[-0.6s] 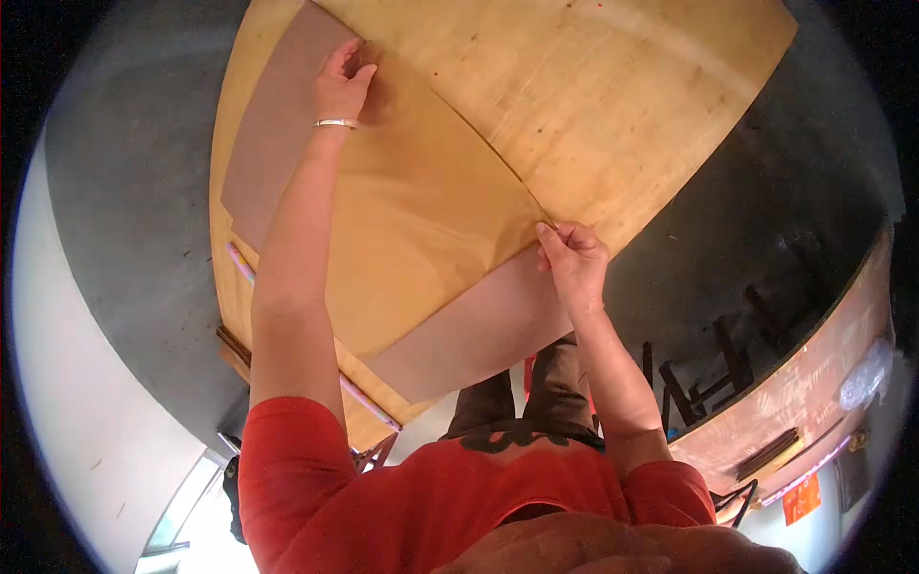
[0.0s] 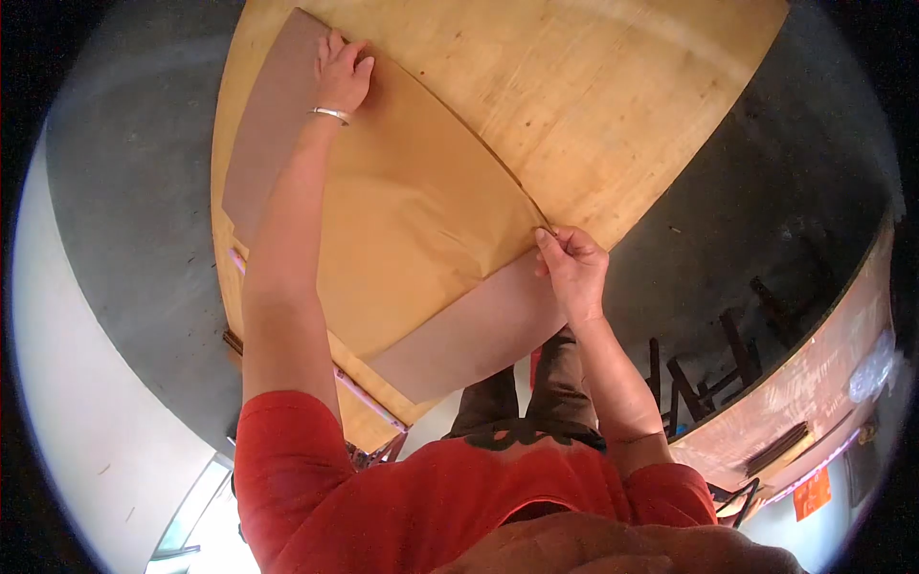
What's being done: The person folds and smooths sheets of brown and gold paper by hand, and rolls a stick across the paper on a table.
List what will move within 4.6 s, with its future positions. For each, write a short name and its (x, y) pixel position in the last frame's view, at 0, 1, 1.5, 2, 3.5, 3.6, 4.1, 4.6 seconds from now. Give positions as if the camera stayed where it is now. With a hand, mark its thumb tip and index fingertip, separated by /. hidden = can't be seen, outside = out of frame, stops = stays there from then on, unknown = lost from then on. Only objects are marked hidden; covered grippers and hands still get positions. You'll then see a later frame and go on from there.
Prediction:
gold paper sheet: (406, 212) (396, 208) (375, 221) hidden (296, 307) (287, 315) (265, 397) (250, 476)
left hand: (368, 59)/(366, 40) (369, 48)/(368, 37) (343, 64)/(343, 60) unknown
right hand: (542, 233)/(541, 235) (543, 228)/(547, 223) (388, 95)/(408, 61) unknown

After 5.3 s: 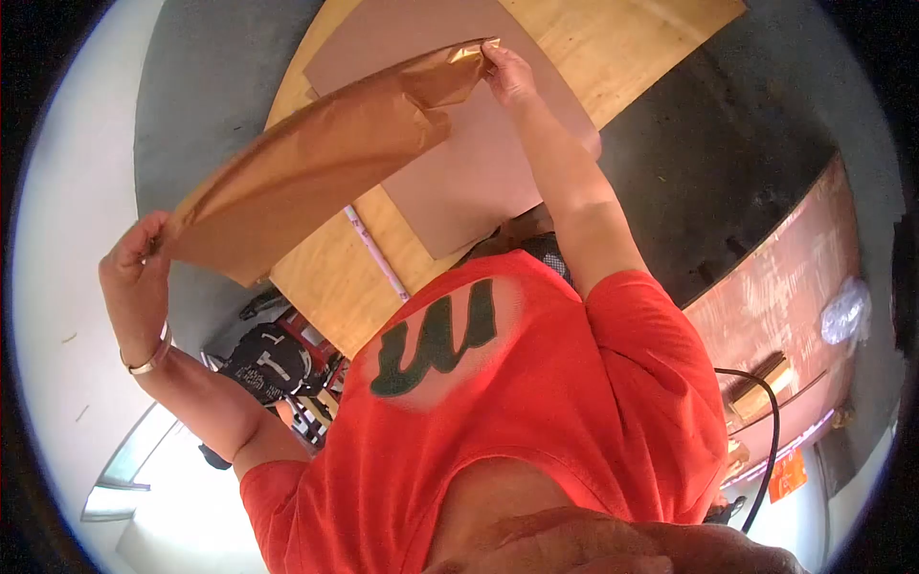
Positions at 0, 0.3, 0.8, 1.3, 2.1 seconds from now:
gold paper sheet: (323, 158) (317, 167) (266, 171) (348, 158) (431, 172)
left hand: (165, 232)/(164, 221) (146, 248)/(147, 239) (120, 331)/(119, 320) (233, 307)/(231, 300) (340, 201)/(344, 199)
right hand: (485, 44)/(485, 50) (458, 43)/(457, 48) (420, 29)/(418, 32) (477, 15)/(477, 15) (489, 59)/(498, 63)

